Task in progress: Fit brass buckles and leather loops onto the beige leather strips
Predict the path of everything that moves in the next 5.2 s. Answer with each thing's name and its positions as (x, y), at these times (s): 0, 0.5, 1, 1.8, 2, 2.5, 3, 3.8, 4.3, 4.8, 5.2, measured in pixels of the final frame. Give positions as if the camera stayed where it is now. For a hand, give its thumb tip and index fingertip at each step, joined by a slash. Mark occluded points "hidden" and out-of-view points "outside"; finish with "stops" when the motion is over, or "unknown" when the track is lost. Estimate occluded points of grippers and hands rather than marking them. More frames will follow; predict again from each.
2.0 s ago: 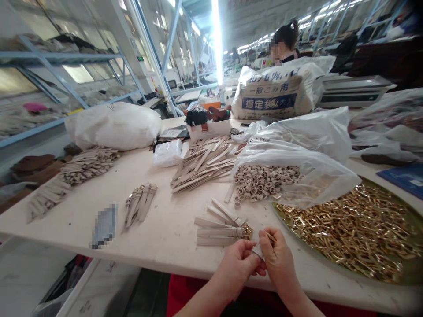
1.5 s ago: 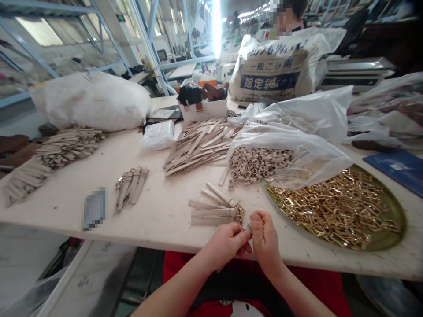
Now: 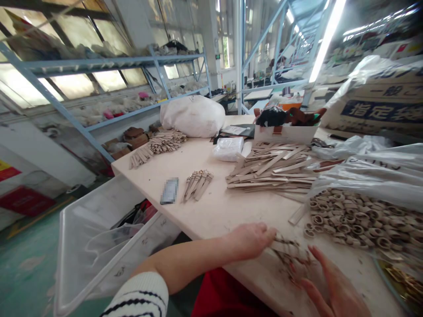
bunch of buckled beige straps: (284, 249) (196, 174) (197, 167) stops
long beige leather strip: hidden hidden hidden (332, 315) outside (323, 316) (317, 306) (310, 300) (305, 299) (313, 286) (321, 279)
brass buckle: hidden hidden hidden hidden hidden hidden hidden (351, 260) (347, 269) (334, 281) (331, 274)
left hand: (261, 237)/(270, 229) (202, 179)/(196, 172) (243, 176)/(241, 173) (353, 311)/(340, 301) outside (353, 310)/(359, 305) (345, 293)/(342, 294) (333, 287)/(335, 287) (327, 287)/(333, 296) (337, 287)/(334, 299) (341, 281)/(334, 292)
right hand: (305, 277)/(313, 248) (302, 271)/(305, 250) (297, 265)/(296, 247) (378, 275)/(354, 269) (376, 276)/(349, 266) (422, 290)/(418, 287) (416, 291)/outside (351, 256)/(357, 270) (356, 268)/(353, 274) (349, 284)/(335, 270) (390, 292)/(381, 289)

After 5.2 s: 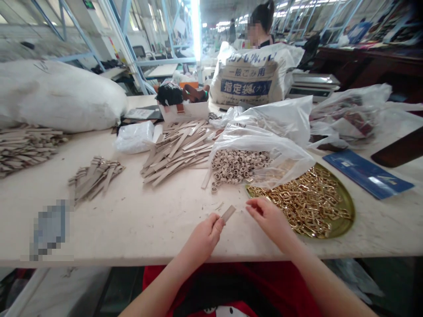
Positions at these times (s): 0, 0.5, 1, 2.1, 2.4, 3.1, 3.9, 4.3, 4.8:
long beige leather strip: (217, 227) (220, 233) (216, 228) (210, 237) (213, 234) (211, 238) (217, 237) stops
brass buckle: (221, 219) (224, 225) (221, 216) (213, 214) (216, 217) (216, 225) hidden hidden hidden
brass buckle: hidden hidden hidden (250, 188) (245, 203) (229, 225) (236, 218) stops
left hand: (225, 221)/(225, 230) (229, 226)/(227, 232) (230, 215)/(226, 220) (220, 215)/(218, 221) (225, 216)/(223, 220) (226, 227)/(224, 231) (226, 231)/(226, 241) (229, 237)/(226, 246) (227, 234)/(227, 244)
right hand: (247, 209)/(245, 209) (261, 197)/(260, 200) (237, 216)/(233, 218) (253, 191)/(253, 193) (247, 202)/(249, 206) (226, 232)/(225, 222) (237, 218)/(234, 213) (236, 220)/(232, 212) (237, 217)/(231, 215)

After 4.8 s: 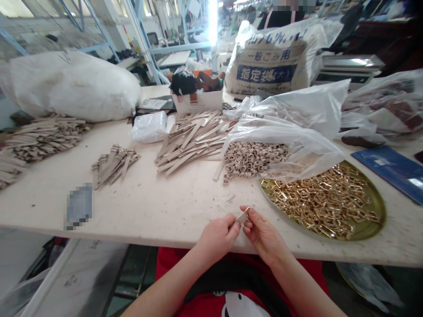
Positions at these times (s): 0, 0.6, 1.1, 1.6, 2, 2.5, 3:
long beige leather strip: (230, 229) (230, 233) (229, 234) (231, 233) (234, 232) (236, 233) (239, 232)
brass buckle: hidden (235, 218) (232, 217) (237, 218) (239, 218) (241, 220) (241, 224)
brass buckle: (247, 210) (241, 218) (238, 221) (243, 221) (245, 222) stops
left hand: (238, 225)/(238, 234) (240, 225)/(241, 226) (238, 222)/(237, 224) (241, 222)/(239, 229) (244, 220)/(243, 230) (244, 226)/(244, 234) (249, 228)/(243, 239)
right hand: (250, 210)/(243, 207) (241, 219)/(238, 222) (240, 221)/(242, 225) (246, 216)/(246, 223) (247, 216)/(249, 223) (250, 219)/(251, 225) (249, 224)/(252, 229)

